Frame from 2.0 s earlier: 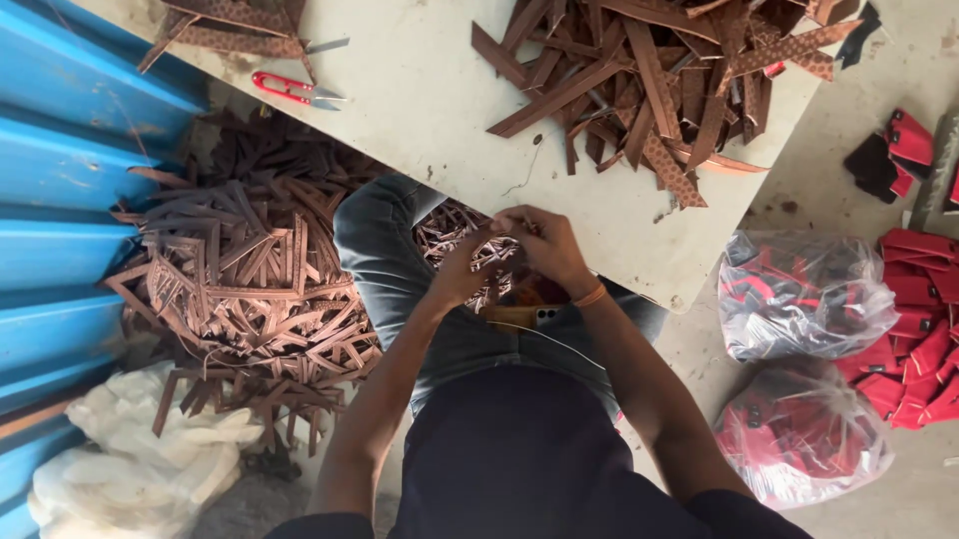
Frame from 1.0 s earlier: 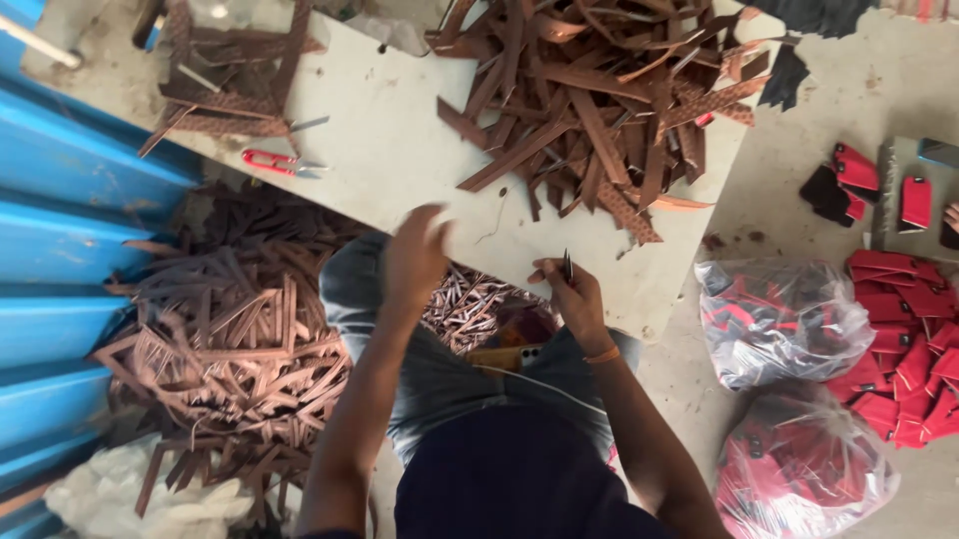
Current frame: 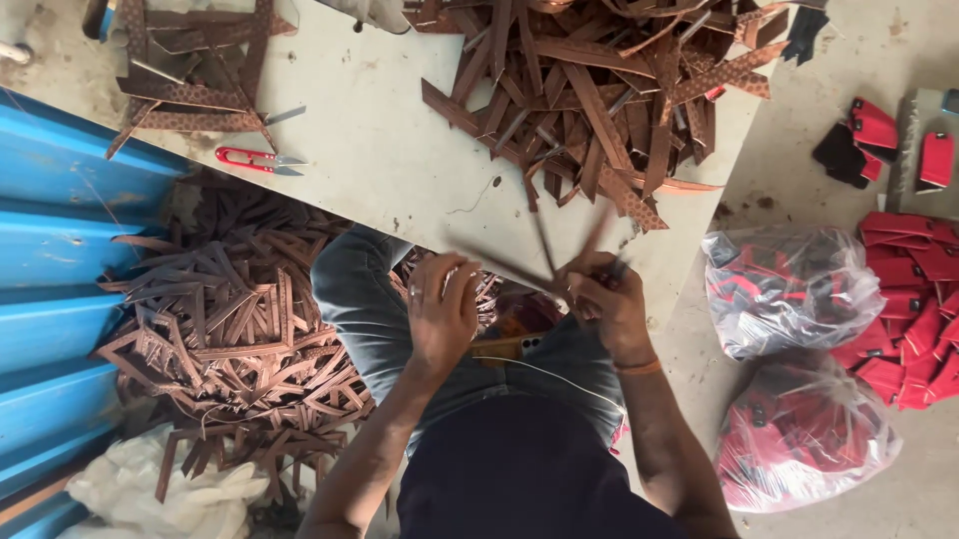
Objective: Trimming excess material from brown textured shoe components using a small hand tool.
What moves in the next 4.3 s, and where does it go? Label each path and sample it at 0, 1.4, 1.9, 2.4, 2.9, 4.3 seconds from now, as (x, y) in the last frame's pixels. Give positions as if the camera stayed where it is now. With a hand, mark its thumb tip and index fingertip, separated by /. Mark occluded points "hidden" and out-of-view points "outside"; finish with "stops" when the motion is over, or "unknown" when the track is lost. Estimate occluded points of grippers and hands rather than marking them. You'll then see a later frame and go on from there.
small metal trimming tool: (614, 271) (564, 243) (555, 257) (535, 250) (522, 245) (533, 250)
brown V-shaped shoe strap: (539, 281) (531, 206) (534, 207) stops
left hand: (479, 279)/(478, 264) (515, 250)/(512, 234) (515, 238)/(516, 235) (518, 240)/(512, 238) (517, 244)/(511, 239) (517, 234)/(511, 235)
right hand: (565, 280)/(562, 276) (549, 242)/(563, 233) (534, 260)/(544, 231) (531, 251)/(536, 245) (526, 246)/(528, 247) (532, 254)/(540, 246)

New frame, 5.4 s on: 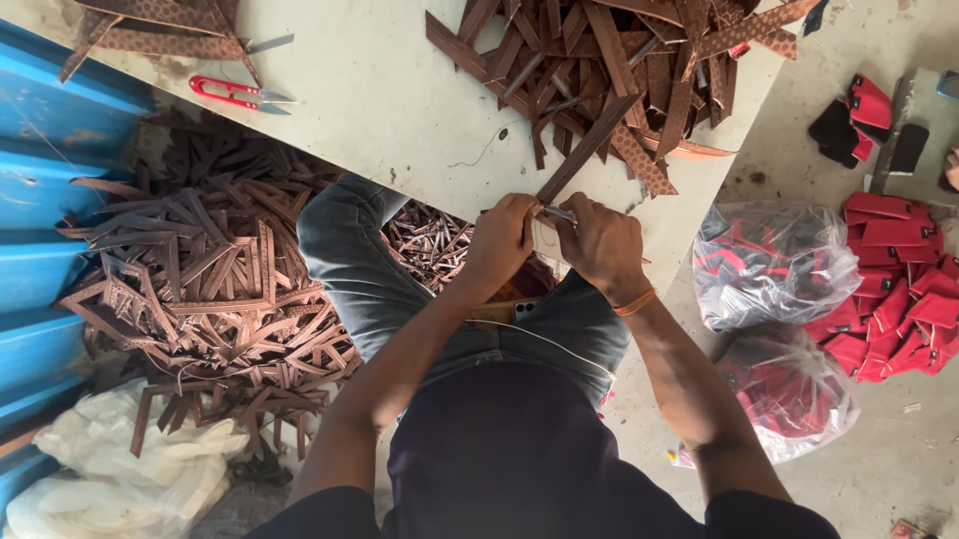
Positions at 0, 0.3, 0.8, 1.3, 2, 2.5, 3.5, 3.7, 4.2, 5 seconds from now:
small metal trimming tool: (559, 214) (556, 214) (560, 214) (553, 212) (562, 216) (556, 216) (564, 218) (576, 236) (567, 241) (598, 266)
brown V-shaped shoe strap: (560, 178) (559, 178) (561, 180) (562, 179) (564, 183) (562, 183) (560, 184) (557, 193) (433, 269) hidden
brown V-shaped shoe strap: (640, 162) (640, 162) (640, 162) (640, 162) (640, 162) (640, 162) (640, 162) (640, 162) (640, 162) (544, 196)
thin brown offcut strip: hidden hidden (493, 214) (495, 208) (489, 205) (524, 201) (486, 223) hidden hidden hidden
left hand: (531, 211)/(535, 201) (532, 231)/(540, 214) (532, 233)/(537, 206) (534, 233)/(542, 213) (526, 209)/(528, 199) (524, 189)/(523, 202) (472, 211)/(480, 213) (455, 246)/(448, 254) (409, 246)/(424, 247) (546, 221)/(528, 220)
right hand: (559, 218)/(572, 212) (554, 215)/(567, 215) (556, 215)/(578, 215) (555, 216)/(570, 216) (559, 221)/(572, 212) (557, 222)/(571, 215) (547, 222)/(567, 205) (548, 241)/(572, 225) (553, 246)/(551, 222) (576, 273)/(575, 264)

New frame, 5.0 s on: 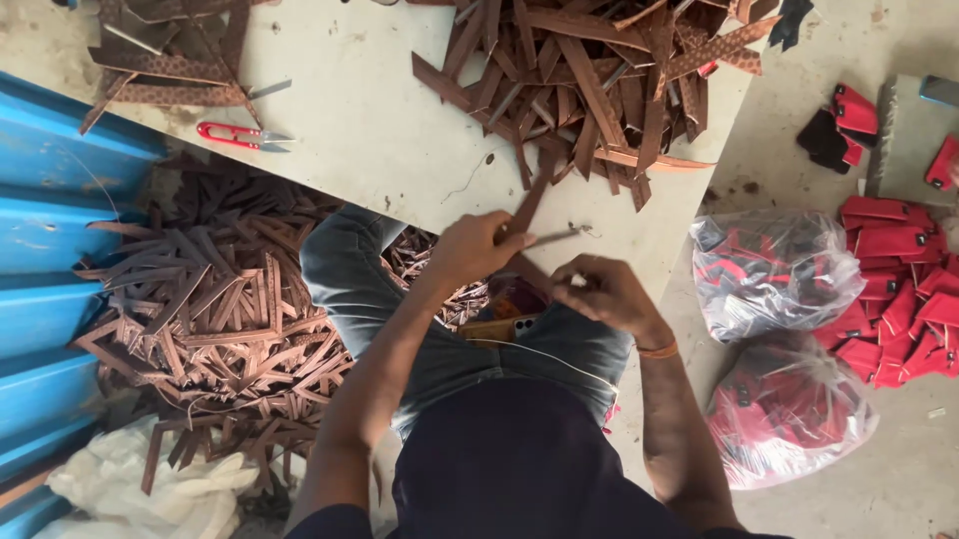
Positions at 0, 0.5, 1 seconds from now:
small metal trimming tool: (581, 281) (691, 229) (588, 228)
brown V-shaped shoe strap: (524, 217) (534, 193) (544, 197)
left hand: (529, 241)/(512, 241) (513, 242)/(538, 222) (530, 234)/(526, 215)
right hand: (561, 289)/(559, 281) (667, 220)/(667, 211) (572, 227)/(588, 222)

